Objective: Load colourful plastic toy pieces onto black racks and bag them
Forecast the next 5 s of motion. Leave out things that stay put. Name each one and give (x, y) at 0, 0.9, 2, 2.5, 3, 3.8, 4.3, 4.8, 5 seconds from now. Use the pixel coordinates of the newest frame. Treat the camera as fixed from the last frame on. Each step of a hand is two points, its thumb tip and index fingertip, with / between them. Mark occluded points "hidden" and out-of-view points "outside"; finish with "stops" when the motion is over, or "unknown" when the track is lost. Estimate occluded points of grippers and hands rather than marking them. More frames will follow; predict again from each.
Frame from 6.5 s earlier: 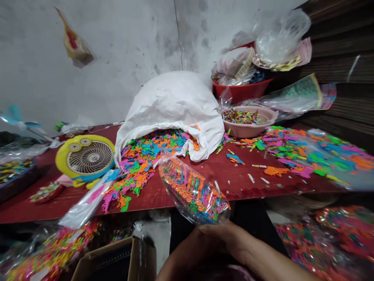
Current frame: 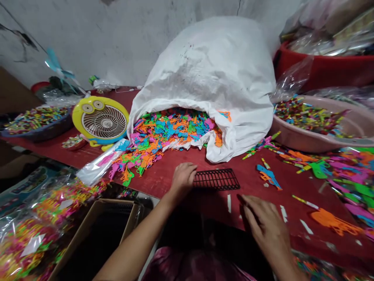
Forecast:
black plastic grid rack: (216, 180) (212, 182) (206, 179) (226, 185) (239, 196) (223, 187) (223, 187) (236, 192) (241, 195)
orange plastic toy gun: (333, 221) (333, 221) (333, 221) (333, 221) (325, 210) (231, 199) (190, 187) (211, 171) (213, 176)
left hand: (197, 173)/(200, 168) (188, 190)/(191, 182) (189, 191)/(186, 179) (203, 192)/(207, 183) (210, 189)/(220, 183) (227, 204)/(225, 191) (201, 183)/(209, 190) (209, 191)/(207, 184) (213, 198)/(209, 194)
right hand: (243, 209)/(238, 197) (237, 208)/(230, 196) (256, 206)/(250, 193) (264, 224)/(252, 210) (307, 207)/(297, 198) (235, 182)/(235, 173) (211, 185)/(209, 181) (217, 180)/(218, 176) (219, 182)/(223, 180)

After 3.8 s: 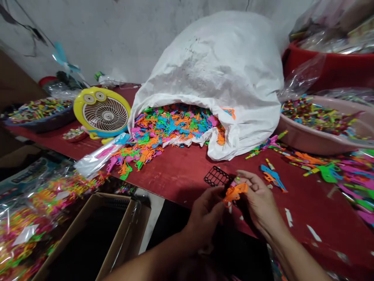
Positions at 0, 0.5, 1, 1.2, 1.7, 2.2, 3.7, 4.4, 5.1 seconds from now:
black plastic grid rack: (225, 184) (225, 184) (237, 192) (243, 195) (244, 197) (245, 198) (240, 203) (229, 214) (226, 219)
orange plastic toy gun: (236, 191) (189, 176) (212, 163) (214, 168) (203, 181) (192, 182) (216, 164) (216, 165) (207, 166)
blue and orange plastic toy guns: (272, 177) (272, 177) (272, 177) (272, 177) (272, 177) (272, 177) (277, 164) (233, 165) (242, 173)
left hand: (228, 202)/(226, 190) (202, 177)/(210, 186) (209, 189)/(208, 182) (213, 197)/(209, 192) (213, 198)/(211, 184) (214, 197)/(212, 186) (214, 181)/(211, 179) (212, 180)/(213, 181) (209, 180)/(210, 183)
right hand: (238, 180)/(238, 172) (211, 182)/(209, 178) (218, 177)/(220, 174) (220, 179)/(224, 178) (219, 186)/(225, 196) (213, 192)/(220, 205) (270, 165)/(269, 166) (228, 174)/(226, 173) (234, 177)/(229, 174)

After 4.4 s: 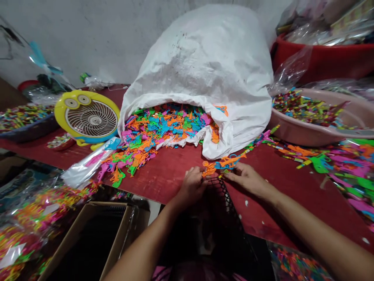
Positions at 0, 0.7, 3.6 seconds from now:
black plastic grid rack: (227, 212) (223, 218) (205, 199)
blue and orange plastic toy guns: (228, 163) (236, 171) (213, 169)
right hand: (223, 173)/(221, 171) (229, 176)/(224, 172) (213, 183)/(210, 180)

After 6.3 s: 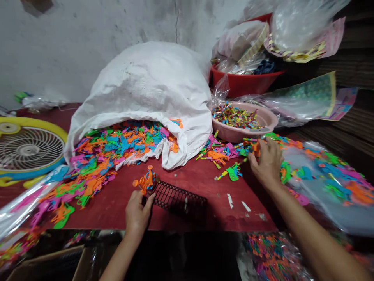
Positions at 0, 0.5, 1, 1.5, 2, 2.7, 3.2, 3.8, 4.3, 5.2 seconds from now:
black plastic grid rack: (178, 201) (180, 190) (174, 193) (174, 193) (175, 186) (170, 185) (172, 184) (171, 183) (172, 184) (182, 183)
orange plastic toy gun: (143, 183) (145, 184) (144, 186) (144, 186) (155, 190) (157, 194) (158, 193) (158, 192) (154, 191) (148, 188)
blue and orange plastic toy guns: (150, 179) (148, 179) (146, 178) (146, 178) (155, 179) (156, 183) (157, 183) (156, 183) (154, 183) (150, 184)
bunch of green, blue and orange toy guns: (257, 148) (223, 174) (174, 224) (168, 204) (176, 182) (179, 189) (173, 190) (167, 188) (163, 188) (157, 189)
left hand: (153, 193)/(150, 197) (155, 200)/(150, 198) (168, 232)/(176, 228) (142, 217)/(156, 234) (158, 205)/(156, 208) (160, 208)/(157, 216) (161, 208)/(159, 213) (160, 210)/(160, 209) (164, 192)/(163, 186) (151, 203)/(147, 191)
right hand: (249, 154)/(254, 141) (220, 177)/(219, 175) (167, 204)/(168, 188) (166, 210)/(166, 211) (159, 199)/(167, 197) (166, 200)/(175, 219) (164, 201)/(176, 217) (162, 202)/(172, 210) (161, 206)/(155, 207) (159, 204)/(161, 207)

